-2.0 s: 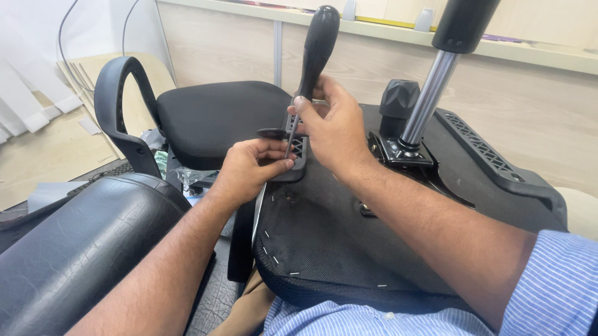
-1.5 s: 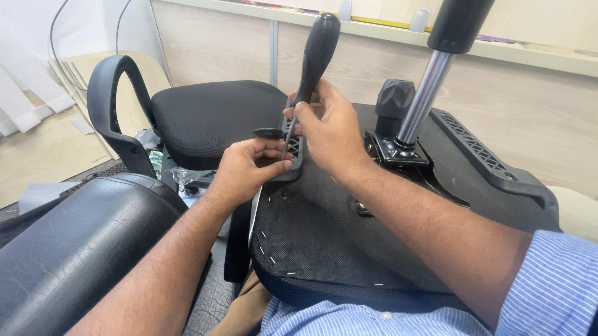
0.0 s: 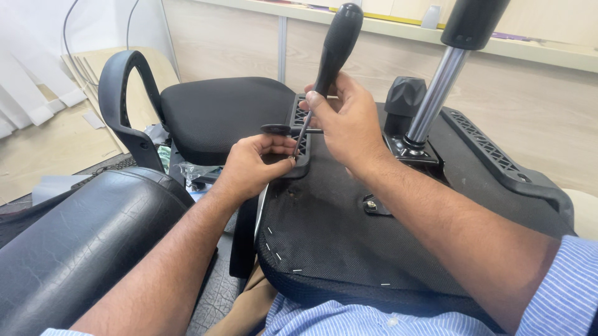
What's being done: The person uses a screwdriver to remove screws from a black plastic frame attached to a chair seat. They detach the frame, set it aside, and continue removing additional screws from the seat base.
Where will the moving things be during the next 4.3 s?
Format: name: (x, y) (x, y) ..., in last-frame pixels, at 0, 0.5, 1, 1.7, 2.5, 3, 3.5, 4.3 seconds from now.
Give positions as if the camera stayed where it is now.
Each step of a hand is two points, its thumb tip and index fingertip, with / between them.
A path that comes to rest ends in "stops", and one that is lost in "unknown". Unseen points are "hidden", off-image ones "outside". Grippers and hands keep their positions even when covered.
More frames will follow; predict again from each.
black-handled screwdriver: (326, 75) (325, 74) (323, 74) (325, 74) (312, 77) (312, 77) (313, 75) (320, 76)
right hand: (312, 95)/(315, 77) (311, 94)/(311, 82) (307, 97)/(307, 83) (303, 91)/(316, 83) (287, 99)/(310, 75) (287, 99)/(310, 73) (298, 97)/(313, 82) (303, 98)/(310, 90)

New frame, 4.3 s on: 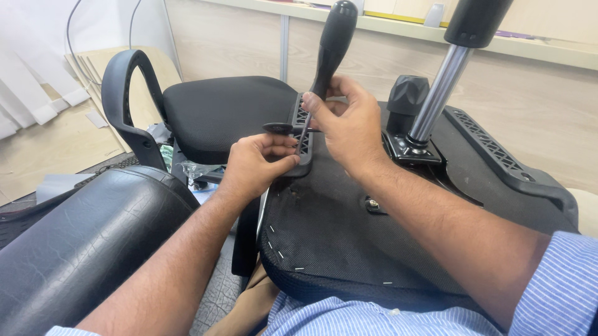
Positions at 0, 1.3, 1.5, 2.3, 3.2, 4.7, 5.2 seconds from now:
black-handled screwdriver: (324, 74) (321, 69) (322, 70) (328, 73) (337, 70) (354, 181) (399, 202)
small silver screw: hidden hidden hidden hidden hidden (314, 136) (377, 180)
left hand: (295, 160)/(292, 146) (299, 159)/(298, 143) (300, 159)/(299, 148) (296, 161)/(295, 143) (299, 155)/(291, 141) (316, 141)/(313, 130) (380, 185)/(384, 165)
right hand: (307, 95)/(314, 88) (313, 94)/(316, 77) (314, 94)/(314, 78) (313, 96)/(323, 73) (322, 88)/(326, 71) (356, 193)/(355, 177) (385, 210)/(384, 189)

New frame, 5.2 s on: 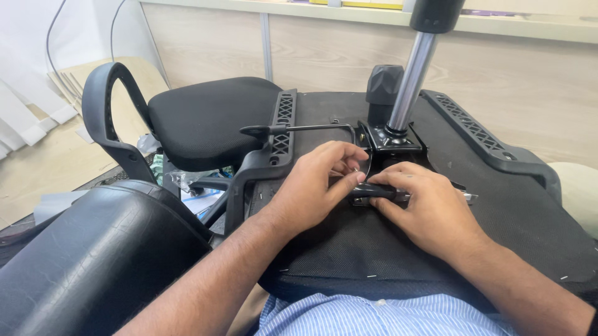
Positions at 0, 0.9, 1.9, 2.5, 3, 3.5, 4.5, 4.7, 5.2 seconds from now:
black-handled screwdriver: (383, 191) (451, 220) outside outside outside outside outside stops
small silver screw: (359, 172) (440, 203) (580, 221) outside outside outside outside outside outside
left hand: (362, 177)/(364, 156) (445, 212)/(444, 196) (588, 229)/(586, 213) outside outside outside outside outside outside
right hand: (369, 201)/(368, 181) (438, 229)/(442, 207) (587, 264)/outside outside outside outside outside outside outside

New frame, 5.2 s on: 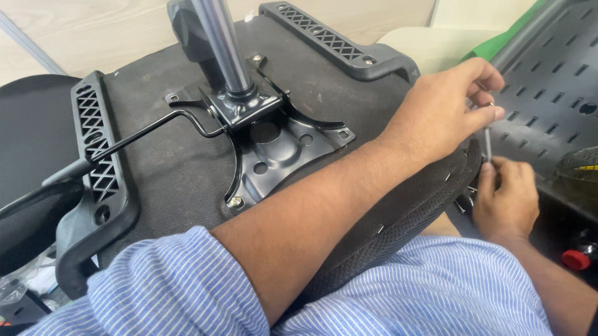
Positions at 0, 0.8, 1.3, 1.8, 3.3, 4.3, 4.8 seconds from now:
small silver screw: (491, 105) (262, 64) (8, 148) outside (73, 200) (188, 131) hidden
screwdriver with thick silver Phillips shaft: (489, 161) (304, 50) (112, 131) (94, 196) (112, 184) (226, 119) (324, 99)
left hand: (502, 112)/(497, 83) (282, 59)/(256, 25) (17, 151)/outside outside (65, 203)/(68, 190) (182, 138)/(170, 126) (291, 110)/(273, 89)
right hand: (485, 166)/(489, 169) (303, 56)/(312, 50) (116, 144)/(117, 126) (54, 225)/(94, 199) (80, 212)/(94, 186) (195, 144)/(210, 131) (297, 115)/(306, 100)

